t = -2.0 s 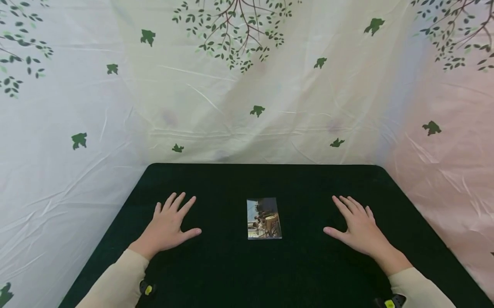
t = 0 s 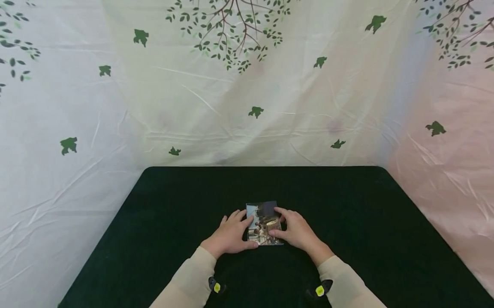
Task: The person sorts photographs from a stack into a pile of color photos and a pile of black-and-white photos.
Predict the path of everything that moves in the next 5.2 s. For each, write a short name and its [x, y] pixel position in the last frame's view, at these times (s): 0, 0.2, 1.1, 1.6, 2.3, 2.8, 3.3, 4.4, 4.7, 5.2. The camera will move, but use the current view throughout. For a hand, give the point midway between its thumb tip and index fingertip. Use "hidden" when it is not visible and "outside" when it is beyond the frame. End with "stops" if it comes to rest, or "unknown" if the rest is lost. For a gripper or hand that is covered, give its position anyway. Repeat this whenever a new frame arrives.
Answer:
color photo of an outdoor scene: [264, 223] [264, 224] [264, 222] [266, 221] [263, 219] [258, 216] [229, 220] [205, 226] stops
right hand: [273, 220] [274, 219] [277, 216] [280, 213] [277, 213] [273, 210] [243, 215] [220, 220] stops

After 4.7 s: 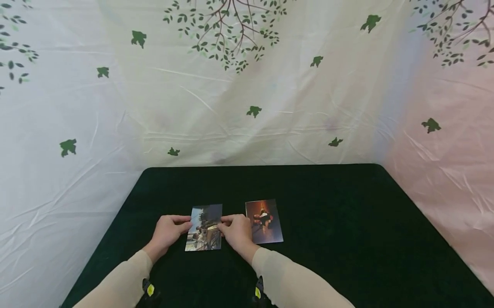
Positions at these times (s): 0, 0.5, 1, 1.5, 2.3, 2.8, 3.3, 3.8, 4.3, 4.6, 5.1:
left hand: [193, 220] [193, 221] [193, 221] [193, 222] [195, 215] [231, 210] [249, 215] [251, 223] stops
right hand: [220, 221] [220, 221] [220, 221] [220, 222] [224, 214] [271, 204] [279, 212] [278, 221] stops

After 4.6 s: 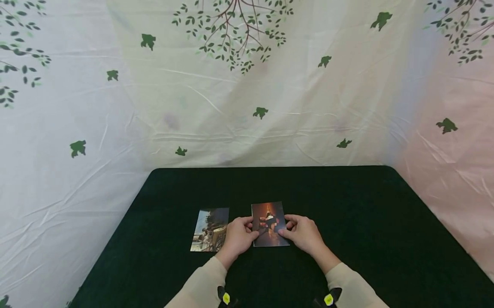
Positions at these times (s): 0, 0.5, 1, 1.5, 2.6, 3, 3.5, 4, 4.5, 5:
orange-toned color photo: [269, 224] [270, 224] [269, 223] [270, 223] [269, 218] [264, 219] [234, 222] [212, 227] stops
left hand: [257, 224] [257, 224] [256, 221] [254, 218] [254, 213] [247, 214] [218, 217] [198, 221] stops
right hand: [283, 223] [283, 223] [284, 219] [286, 219] [285, 214] [279, 214] [251, 218] [228, 226] stops

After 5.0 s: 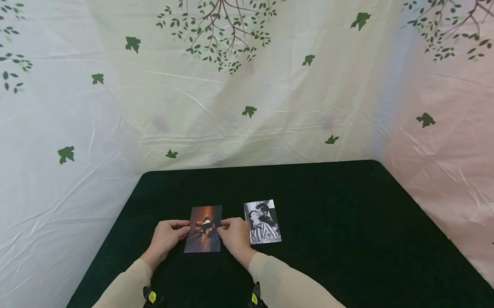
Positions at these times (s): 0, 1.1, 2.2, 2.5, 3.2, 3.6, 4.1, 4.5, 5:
left hand: [190, 225] [191, 227] [210, 216] [237, 214] [244, 215] [245, 218] [247, 221] stops
right hand: [219, 225] [219, 226] [260, 208] [282, 207] [274, 215] [271, 218] stops

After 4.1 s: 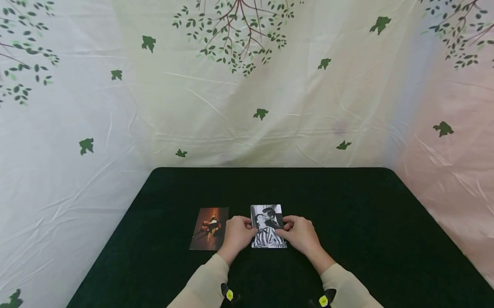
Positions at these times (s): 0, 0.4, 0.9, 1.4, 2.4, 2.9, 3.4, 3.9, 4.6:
black-and-white photo of a couple with striped clothing: [269, 226] [268, 226] [269, 225] [269, 224] [272, 222] [308, 220] [329, 226] stops
left hand: [256, 225] [256, 225] [256, 224] [255, 223] [257, 216] [291, 215] [313, 220] [312, 224] [312, 229]
right hand: [280, 225] [280, 225] [281, 225] [281, 221] [287, 219] [323, 215] [344, 222] [341, 226] [340, 227]

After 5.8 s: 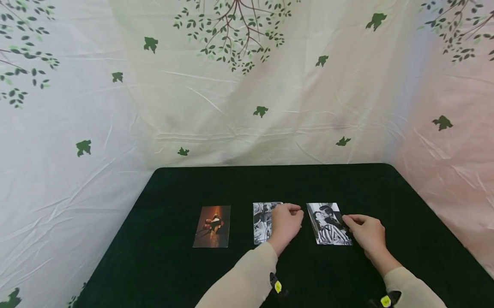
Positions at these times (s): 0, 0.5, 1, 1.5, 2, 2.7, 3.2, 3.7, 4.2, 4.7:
left hand: [302, 209] [256, 204] [250, 209] [254, 215] [257, 218] stops
right hand: [345, 216] [307, 212] [285, 216] [284, 221] stops

